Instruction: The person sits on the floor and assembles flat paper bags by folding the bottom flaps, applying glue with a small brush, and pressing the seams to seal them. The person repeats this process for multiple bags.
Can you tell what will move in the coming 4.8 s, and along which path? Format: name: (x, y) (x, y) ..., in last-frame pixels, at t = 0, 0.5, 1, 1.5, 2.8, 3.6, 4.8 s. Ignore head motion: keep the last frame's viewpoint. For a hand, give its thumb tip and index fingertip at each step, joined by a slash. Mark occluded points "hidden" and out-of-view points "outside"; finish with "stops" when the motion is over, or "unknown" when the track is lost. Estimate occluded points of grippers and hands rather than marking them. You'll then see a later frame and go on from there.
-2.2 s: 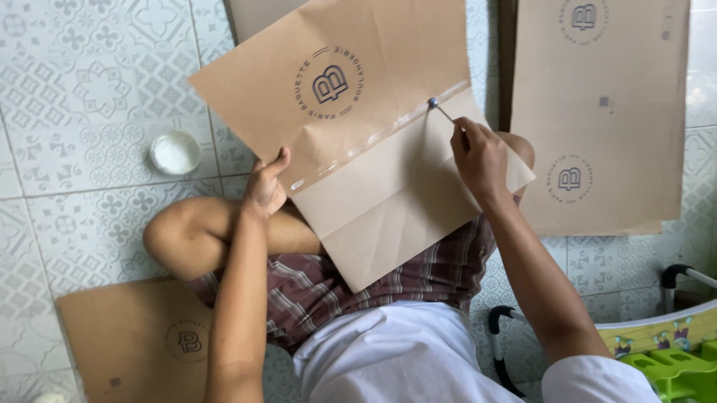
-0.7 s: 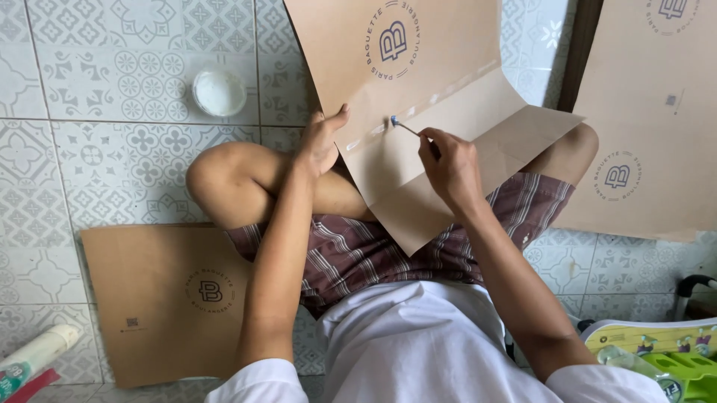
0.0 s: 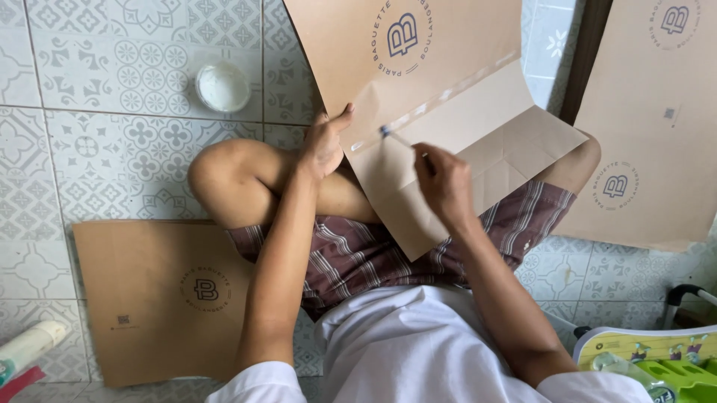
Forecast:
brown paper bag with logo: (431, 90) (435, 91) (432, 90) (431, 90) (422, 101) stops
small blue-tipped glue brush: (402, 142) (389, 149) (375, 156) (386, 151) (380, 154) (367, 166) (361, 181)
left hand: (358, 101)/(355, 96) (358, 103)/(357, 96) (360, 105)/(357, 95) (357, 104)/(354, 94) (365, 105)/(355, 102) (365, 121)/(363, 122) (362, 118)/(366, 111)
right hand: (418, 159)/(412, 150) (406, 167)/(398, 160) (392, 172)/(384, 166) (407, 163)/(399, 159) (397, 171)/(392, 164) (383, 179)/(375, 174) (384, 191)/(374, 187)

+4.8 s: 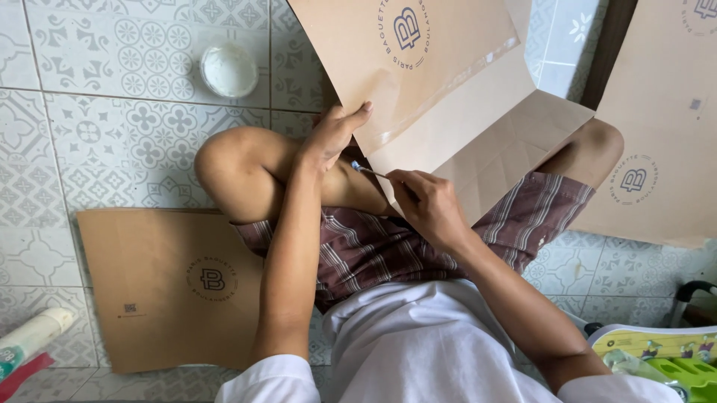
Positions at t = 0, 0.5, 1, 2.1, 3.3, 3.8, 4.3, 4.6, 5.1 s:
brown paper bag with logo: (439, 90) (439, 89) (445, 85) (426, 45) stops
small blue-tipped glue brush: (373, 172) (389, 153) (395, 145) (443, 56) (518, 26) (545, 8) (527, 14) (506, 28) (469, 48)
left hand: (375, 105)/(378, 98) (377, 103)/(379, 99) (379, 98)/(381, 95) (342, 66)/(331, 38) stops
right hand: (397, 182)/(387, 178) (412, 168)/(403, 162) (418, 159)/(413, 151) (457, 66)/(453, 62) (535, 34)/(529, 28) (565, 14)/(556, 14) (544, 19)/(539, 17) (522, 36)/(516, 32) (486, 57)/(483, 50)

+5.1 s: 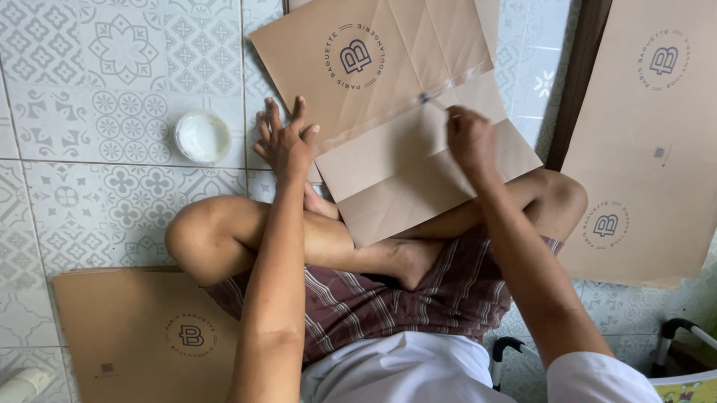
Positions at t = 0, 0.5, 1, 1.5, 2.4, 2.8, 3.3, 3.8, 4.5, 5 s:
brown paper bag with logo: (392, 103) (392, 103) (393, 100) (393, 102) (404, 105) (417, 103) (420, 75) (410, 78) (408, 81) (403, 76)
small blue-tipped glue brush: (438, 105) (475, 84) (302, 104) (232, 136) stops
left hand: (315, 126)/(306, 104) (315, 127)/(304, 102) (315, 126)/(301, 98) (316, 121)/(297, 107) (312, 175)/(307, 136) (345, 207)/(354, 168) (316, 152)/(322, 146) (314, 153)/(302, 144) (372, 167)/(381, 136) (367, 163)/(370, 134)
right hand: (453, 117)/(449, 110) (485, 95)/(481, 93) (312, 109)/(310, 101) (237, 131)/(239, 125) (516, 145)/(515, 135) (532, 131)/(532, 126) (544, 153)/(525, 142) (499, 149)/(508, 145) (424, 165)/(394, 151) (407, 170)/(390, 147)

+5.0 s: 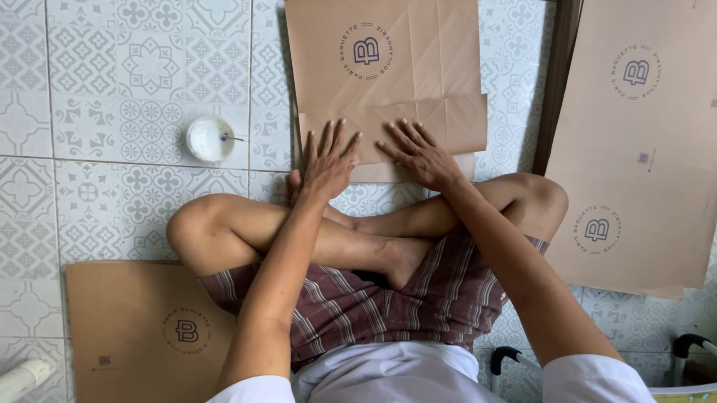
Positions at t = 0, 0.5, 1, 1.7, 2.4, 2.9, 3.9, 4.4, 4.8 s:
left hand: (357, 159)/(360, 133) (324, 134)/(312, 111) (310, 122)/(291, 106) (300, 114)/(294, 107) (296, 113)/(290, 108) (298, 113)/(292, 109) (298, 114)/(293, 109) (298, 115)/(287, 100) (405, 157)/(389, 118)
right hand: (393, 163)/(377, 142) (471, 112)/(495, 101) (469, 103)/(479, 99) (468, 97)/(476, 95) (469, 94)/(476, 92) (472, 96)/(475, 94) (376, 155)/(366, 125) (374, 156)/(366, 120) (378, 160)/(376, 117)

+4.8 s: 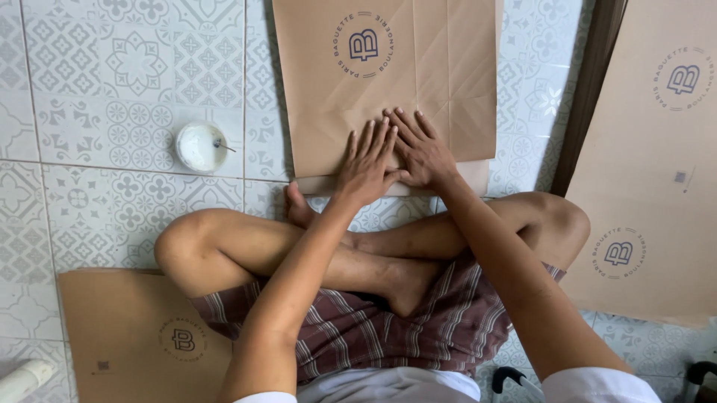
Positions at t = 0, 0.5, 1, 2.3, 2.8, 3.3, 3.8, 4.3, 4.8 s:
left hand: (410, 173)/(395, 128) (392, 170)/(381, 123) (391, 163)/(381, 123) (281, 126)/(257, 104) (412, 150)/(400, 114) (348, 131)/(328, 98) (292, 123)/(289, 117) (293, 121)/(289, 116) (363, 131)/(356, 108)
right hand: (381, 175)/(380, 126) (378, 170)/(381, 118) (433, 135)/(457, 100) (394, 146)/(400, 108) (398, 144)/(401, 108) (437, 123)/(451, 93) (489, 111)/(498, 100) (488, 108)/(497, 100) (400, 133)/(404, 104)

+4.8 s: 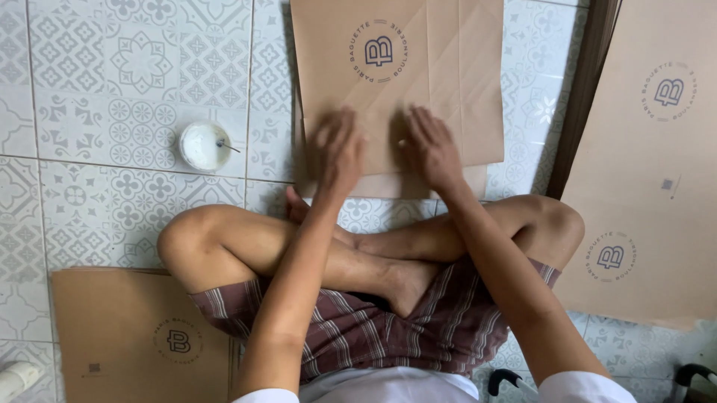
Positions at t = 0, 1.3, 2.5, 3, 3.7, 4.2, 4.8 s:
brown paper bag with logo: (400, 81) (392, 73) (400, 73) (399, 57) (397, 63) (398, 74) (396, 76)
left hand: (365, 136)/(359, 113) (303, 134)/(297, 104) (404, 68)/(384, 31) (415, 1)/outside (357, 51)/(343, 24) (336, 166)/(313, 141) (317, 142)/(305, 129)
right hand: (400, 139)/(405, 111) (424, 143)/(438, 117) (359, 151)/(367, 117) (356, 146)/(368, 108) (346, 143)/(363, 103) (348, 151)/(361, 112) (448, 156)/(469, 139)

